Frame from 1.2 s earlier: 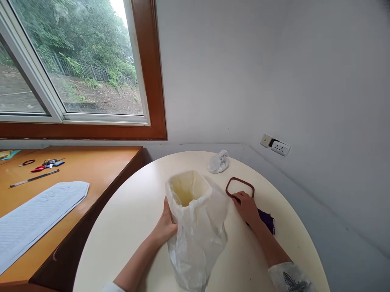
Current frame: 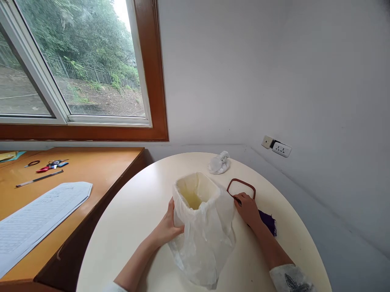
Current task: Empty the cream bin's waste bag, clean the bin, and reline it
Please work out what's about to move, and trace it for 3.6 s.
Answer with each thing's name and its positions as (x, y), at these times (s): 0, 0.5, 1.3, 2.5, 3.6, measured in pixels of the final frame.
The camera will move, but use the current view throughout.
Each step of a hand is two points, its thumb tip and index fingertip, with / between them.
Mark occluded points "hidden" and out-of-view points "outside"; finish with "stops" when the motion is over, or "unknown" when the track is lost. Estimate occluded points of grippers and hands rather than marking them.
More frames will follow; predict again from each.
cream plastic bin: (197, 209) (197, 210) (202, 218) stops
brown bin rim ring: (241, 190) (241, 190) (250, 197) stops
empty white plastic bag: (202, 229) (202, 228) (198, 224) (194, 217) (203, 235)
left hand: (188, 226)/(178, 193) (188, 226)/(180, 194) (166, 204)/(170, 193) (162, 193)/(159, 194) (118, 230)/(126, 212)
right hand: (236, 200)/(233, 197) (236, 200)/(233, 198) (236, 198)/(231, 194) (227, 196)/(223, 196) (279, 205)/(270, 188)

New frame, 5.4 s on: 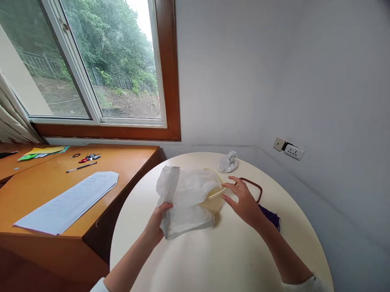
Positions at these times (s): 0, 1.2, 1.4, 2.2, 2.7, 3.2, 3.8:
empty white plastic bag: (186, 200) (187, 184) (188, 183) (205, 235) (204, 248) (208, 222) (204, 218)
right hand: (226, 195)/(223, 185) (230, 180)/(228, 174) (242, 174)/(241, 172) (256, 197)/(249, 193) (279, 225)/(262, 221) (274, 206)/(267, 195) (259, 206)/(255, 206)

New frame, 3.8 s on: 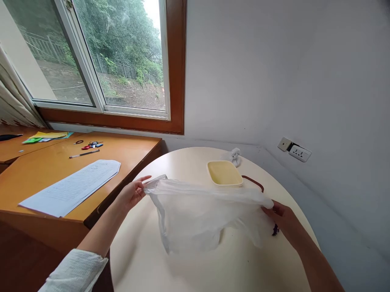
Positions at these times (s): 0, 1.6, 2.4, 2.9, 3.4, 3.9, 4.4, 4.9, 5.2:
empty white plastic bag: (204, 213) (156, 194) (151, 184) (170, 201) (205, 191) (212, 183) (174, 170) (163, 183) (168, 186)
left hand: (146, 186)/(150, 176) (151, 143)/(146, 152) (145, 144)/(143, 149) (199, 195)/(196, 194) (185, 213)/(187, 214) (175, 210)/(172, 212) (152, 194)/(149, 198) (152, 194)/(148, 189) (158, 202)/(164, 194)
right hand: (262, 205)/(257, 204) (192, 204)/(192, 194) (201, 230)/(195, 232) (190, 184)/(193, 172) (242, 155)/(241, 155) (249, 153)/(248, 154) (234, 151)/(233, 145) (249, 164)/(251, 158) (240, 186)/(240, 177)

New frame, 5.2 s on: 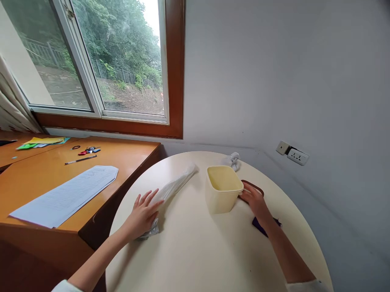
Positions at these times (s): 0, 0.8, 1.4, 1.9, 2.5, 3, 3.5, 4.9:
cream plastic bin: (222, 190) (227, 186) (220, 184) (218, 185) (215, 186) (211, 185) stops
empty white plastic bag: (168, 193) (155, 198) stops
white bag with waste inside: (233, 161) (233, 161) (233, 161) (233, 161) (233, 161) (233, 161) (227, 163) (224, 241)
left hand: (157, 210)/(163, 201) (216, 206)/(207, 182) (215, 205)/(204, 188) (212, 205)/(201, 191) (212, 205)/(198, 189) (207, 204)/(191, 184) (207, 208)/(193, 185) (217, 222)/(220, 219)
right hand: (241, 192)/(240, 183) (230, 216)/(228, 195) (226, 218)/(224, 199) (226, 219)/(223, 199) (225, 218)/(222, 200) (233, 186)/(233, 175) (229, 155)/(229, 155) (235, 209)/(230, 219)

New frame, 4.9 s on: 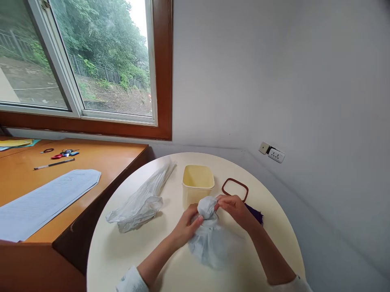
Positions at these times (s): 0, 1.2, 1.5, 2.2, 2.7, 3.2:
white bag with waste inside: (211, 233) (209, 229) (208, 231) (204, 229) (208, 225) (213, 222)
left hand: (204, 216)/(207, 213) (205, 223)/(204, 216) (203, 220)/(203, 217) (199, 220)/(201, 219) (205, 222)/(208, 212) (204, 223)/(200, 226)
right hand: (220, 202)/(216, 211) (211, 215)/(212, 213) (214, 219)/(214, 217) (209, 221)/(203, 215) (214, 220)/(210, 206) (225, 203)/(224, 193)

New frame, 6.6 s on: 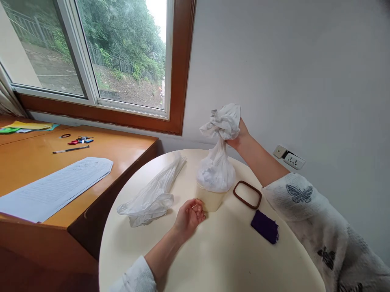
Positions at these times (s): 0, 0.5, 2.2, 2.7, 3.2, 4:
white bag with waste inside: hidden (216, 164) (222, 156) (232, 156) (229, 157) (228, 151)
left hand: (196, 199)/(199, 204) (200, 199)/(196, 188) unknown

